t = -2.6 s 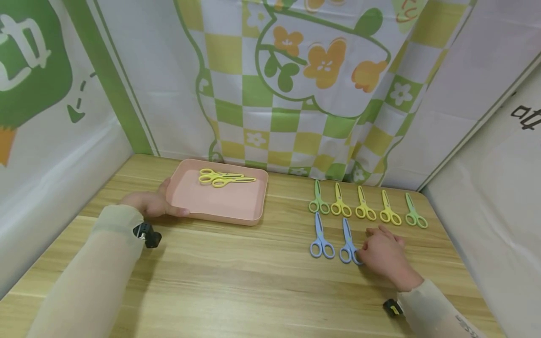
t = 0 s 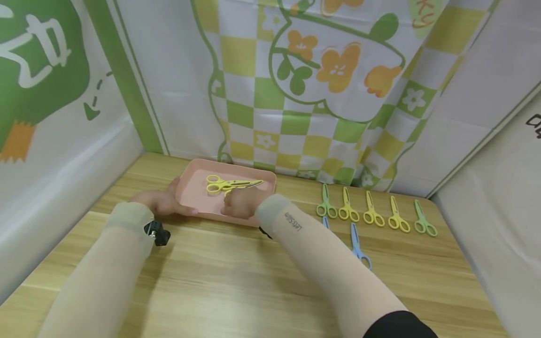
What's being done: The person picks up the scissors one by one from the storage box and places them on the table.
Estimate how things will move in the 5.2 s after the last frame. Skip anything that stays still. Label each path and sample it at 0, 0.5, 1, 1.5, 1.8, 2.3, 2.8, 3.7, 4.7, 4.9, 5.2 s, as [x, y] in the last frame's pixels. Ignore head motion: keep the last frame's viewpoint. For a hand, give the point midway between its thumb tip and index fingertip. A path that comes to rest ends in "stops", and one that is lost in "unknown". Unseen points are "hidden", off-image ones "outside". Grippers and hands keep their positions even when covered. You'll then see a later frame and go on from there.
yellow plastic scissors: hidden [240, 193] [239, 198] [239, 191] [245, 187] [258, 189] [295, 203] [385, 250] [391, 256] [388, 252] [388, 252]
yellow plastic scissors: [223, 183] [221, 201] [223, 203] [219, 197] stops

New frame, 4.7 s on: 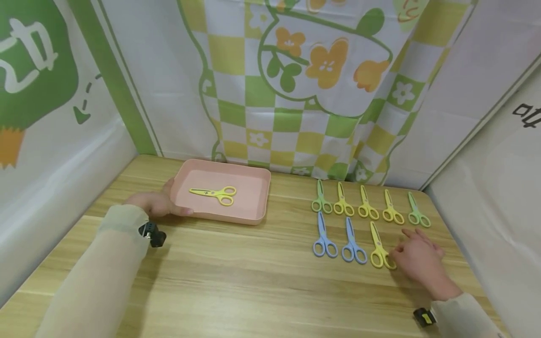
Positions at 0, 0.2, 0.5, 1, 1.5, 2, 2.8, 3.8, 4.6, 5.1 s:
yellow plastic scissors: [216, 193] [216, 193] [216, 193] [216, 193] [216, 193] [225, 201] [233, 199] [234, 196] [279, 209] [346, 222]
right hand: [381, 251] [367, 235] [306, 210] [224, 214] [215, 218] [218, 220] [244, 198] [243, 199] [285, 217] [349, 232]

